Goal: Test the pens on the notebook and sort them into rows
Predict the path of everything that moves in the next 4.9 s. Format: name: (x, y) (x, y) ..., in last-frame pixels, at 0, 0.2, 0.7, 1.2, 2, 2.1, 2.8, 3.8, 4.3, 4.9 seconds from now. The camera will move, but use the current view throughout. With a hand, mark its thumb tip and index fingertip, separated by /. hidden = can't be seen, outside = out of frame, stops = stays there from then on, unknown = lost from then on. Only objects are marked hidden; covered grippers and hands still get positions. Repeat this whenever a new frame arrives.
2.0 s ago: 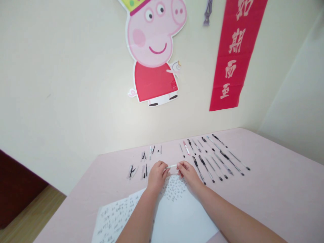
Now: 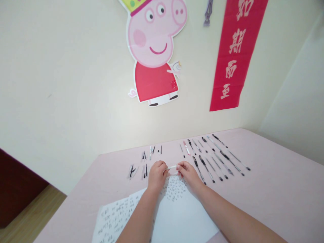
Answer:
white pen: (172, 167) (172, 164) (170, 164) (172, 170) (178, 172) (185, 164) (182, 167) (170, 186) stops
left hand: (167, 170)/(168, 172) (167, 169)/(167, 171) (169, 167)/(169, 170) (168, 170)/(169, 170) (142, 189)/(147, 186) (143, 189)/(148, 186) (144, 189)/(149, 182) (146, 190)/(151, 183) (152, 194)/(158, 190) (152, 194)/(158, 189)
right hand: (176, 166)/(177, 169) (177, 164)/(178, 162) (176, 173)/(170, 161) (178, 170)/(173, 160) (176, 169)/(175, 166) (177, 167)/(175, 168) (173, 172)/(172, 171) (166, 197)/(163, 198) stops

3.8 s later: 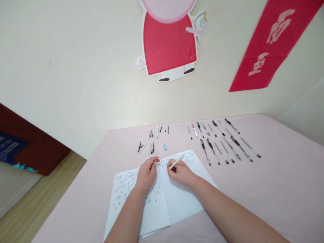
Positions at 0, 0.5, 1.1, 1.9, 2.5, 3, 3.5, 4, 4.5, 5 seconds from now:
white pen: (176, 163) (175, 164) (175, 165) (176, 163) (180, 160) (186, 156) (184, 159) (184, 156) (185, 153) (184, 153)
left hand: (154, 164)/(158, 159) (158, 168)/(164, 165) (159, 168)/(164, 164) (159, 167)/(164, 164) (158, 168)/(164, 164) (159, 167)/(164, 164) (165, 167)/(168, 166) (163, 151)/(168, 148) (165, 149)/(167, 149) (165, 153)/(168, 150)
right hand: (172, 171)/(169, 172) (172, 171)/(168, 172) (172, 171)/(168, 173) (174, 172)/(170, 173) (173, 168)/(171, 168) (177, 157)/(175, 157) (176, 154)/(172, 152) (178, 154)/(176, 152) (180, 150)/(177, 150) (180, 150)/(176, 153)

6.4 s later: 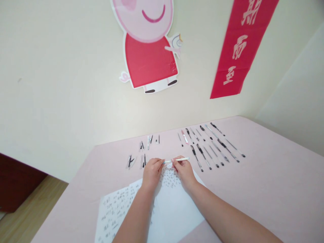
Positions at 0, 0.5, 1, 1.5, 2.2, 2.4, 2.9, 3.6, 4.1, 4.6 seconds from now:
white pen: (177, 160) (176, 160) (171, 159) (166, 163) (170, 159) (185, 155) (189, 156) (190, 157) (190, 157) (192, 161)
light blue pen cap: (164, 162) (163, 162) (159, 162) (155, 161) (165, 151) (182, 148) (185, 149) stops
left hand: (162, 164)/(165, 161) (162, 164)/(165, 161) (159, 164)/(161, 162) (154, 163)/(157, 159) (157, 162)/(157, 152) (157, 162)/(157, 153) (158, 164)/(160, 157) (160, 164)/(161, 159) stops
right hand: (171, 159)/(173, 163) (171, 159)/(172, 163) (177, 155)/(176, 154) (170, 165)/(169, 167) (179, 166)/(178, 168) (189, 162)/(189, 163) (195, 163)/(193, 163) (195, 162)/(193, 162) (191, 161)/(190, 160) (171, 172)/(173, 175)

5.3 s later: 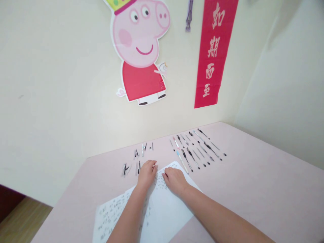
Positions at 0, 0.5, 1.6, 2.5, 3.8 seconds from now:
thin black ink refill: (153, 146) (153, 146) (158, 148) (159, 143) (164, 152)
left hand: (155, 166)/(157, 163) (155, 152)/(154, 148) (156, 156)/(157, 157) (158, 153)/(159, 151) (150, 159)/(151, 157)
right hand: (164, 173)/(166, 176) (165, 172)/(167, 176) (165, 173)/(166, 177) (167, 167)/(166, 171) (169, 164)/(168, 167)

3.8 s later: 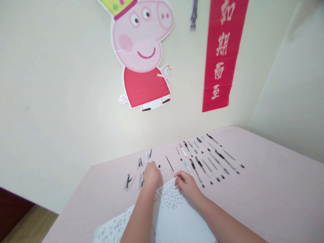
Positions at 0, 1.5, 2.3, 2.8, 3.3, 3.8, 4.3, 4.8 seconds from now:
thin black ink refill: (170, 164) (161, 178) (161, 178) (155, 178) (155, 179) (155, 179) (154, 179) (155, 183)
clear pen barrel: hidden (144, 173) (146, 173) (154, 178) (155, 179) (155, 179) (154, 179) (155, 182)
left hand: (155, 170)/(156, 168) (148, 174)/(145, 174) (153, 174)/(152, 173) (162, 182)/(162, 180) (165, 186)/(165, 185) (164, 186)/(165, 185) (162, 183)/(165, 184) (163, 186)/(165, 185)
right hand: (176, 178)/(175, 181) (174, 185)/(172, 186) (173, 183)/(171, 186) (170, 188)/(168, 187) (170, 190)/(170, 193) (170, 191)/(169, 195) (171, 191)/(170, 196) (169, 193)/(171, 197)

